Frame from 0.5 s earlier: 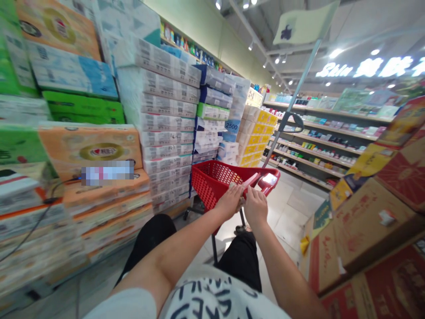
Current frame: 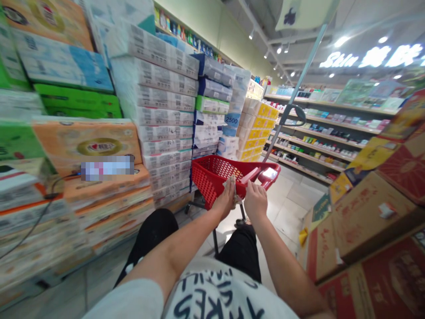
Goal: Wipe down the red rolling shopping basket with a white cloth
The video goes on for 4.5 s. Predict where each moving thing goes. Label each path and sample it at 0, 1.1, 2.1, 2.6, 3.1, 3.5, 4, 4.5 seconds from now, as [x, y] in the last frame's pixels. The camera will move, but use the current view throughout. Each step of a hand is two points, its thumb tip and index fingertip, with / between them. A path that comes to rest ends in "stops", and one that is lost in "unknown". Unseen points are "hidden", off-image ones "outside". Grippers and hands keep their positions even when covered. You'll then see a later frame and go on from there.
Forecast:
white cloth: [236, 198] [230, 202] [229, 201] [230, 201] [238, 182] [242, 192] [243, 192] hidden
left hand: [232, 199]/[233, 182] [234, 212]/[234, 199] [235, 212]/[236, 199] [242, 201]/[236, 194] [242, 193]/[246, 181] [242, 192]/[247, 183] [246, 194]/[251, 186] [236, 197]/[246, 191]
right hand: [249, 190]/[248, 181] [249, 190]/[247, 181] [248, 190]/[248, 180] [248, 190]/[247, 180] [247, 188]/[247, 180] [247, 189]/[247, 182] [252, 192]/[252, 186] [240, 196]/[243, 193]

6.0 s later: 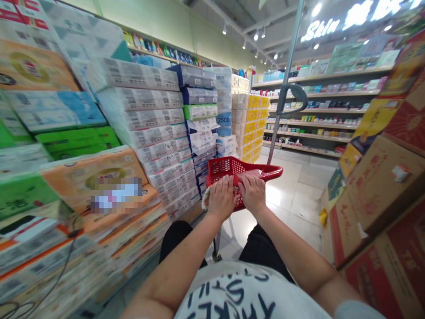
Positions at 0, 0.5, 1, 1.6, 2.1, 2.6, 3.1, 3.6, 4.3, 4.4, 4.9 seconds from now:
white cloth: [206, 198] [204, 196] [205, 195] [203, 193] [207, 195] [203, 194] [205, 194] [203, 194] [200, 194] [200, 192] [226, 185]
left hand: [238, 194]/[233, 177] [238, 192]/[232, 179] [234, 187]/[230, 175] [236, 187]/[229, 180] [237, 187]/[231, 172] [236, 186]/[231, 171] [236, 187]/[230, 174] [233, 186]/[228, 171] [230, 185]/[225, 170] stops
right hand: [240, 184]/[241, 176] [240, 186]/[240, 177] [240, 186]/[239, 176] [240, 187]/[239, 177] [239, 188]/[239, 177] [239, 189]/[238, 177] [238, 189]/[237, 177] [237, 190]/[236, 178] [235, 191]/[233, 179] [234, 192]/[233, 179] [228, 192]/[224, 180]

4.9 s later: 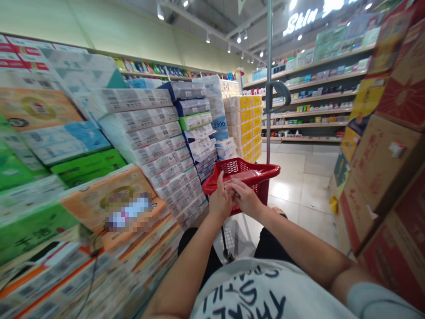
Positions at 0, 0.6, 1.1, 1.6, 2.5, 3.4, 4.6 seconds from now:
white cloth: [228, 187] [228, 178] [228, 180] [229, 182] [232, 180] [236, 181] [244, 176]
left hand: [228, 185]/[224, 172] [222, 187]/[222, 187] [223, 188]/[223, 180] [222, 188]/[224, 181] [223, 189]/[225, 183] [223, 189]/[224, 183] [215, 190]/[217, 185]
right hand: [231, 193]/[225, 183] [227, 188]/[224, 180] [229, 189]/[224, 181] [229, 193]/[223, 183] [232, 191]/[226, 183] [236, 188]/[231, 179] [242, 177]/[242, 173]

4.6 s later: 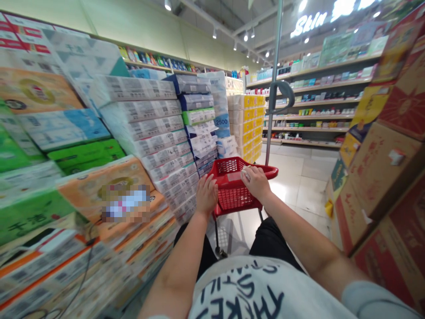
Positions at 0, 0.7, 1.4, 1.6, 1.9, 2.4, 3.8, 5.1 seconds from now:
white cloth: [245, 174] [222, 179] [223, 184] [223, 186] [224, 179] [228, 187] [219, 180] [224, 182]
right hand: [243, 174]/[243, 171] [223, 188]/[218, 179] [223, 188]/[221, 178] [225, 191]/[218, 183] [225, 184]/[222, 177] [229, 187]/[225, 180] [221, 188]/[217, 177] [225, 185]/[223, 177]

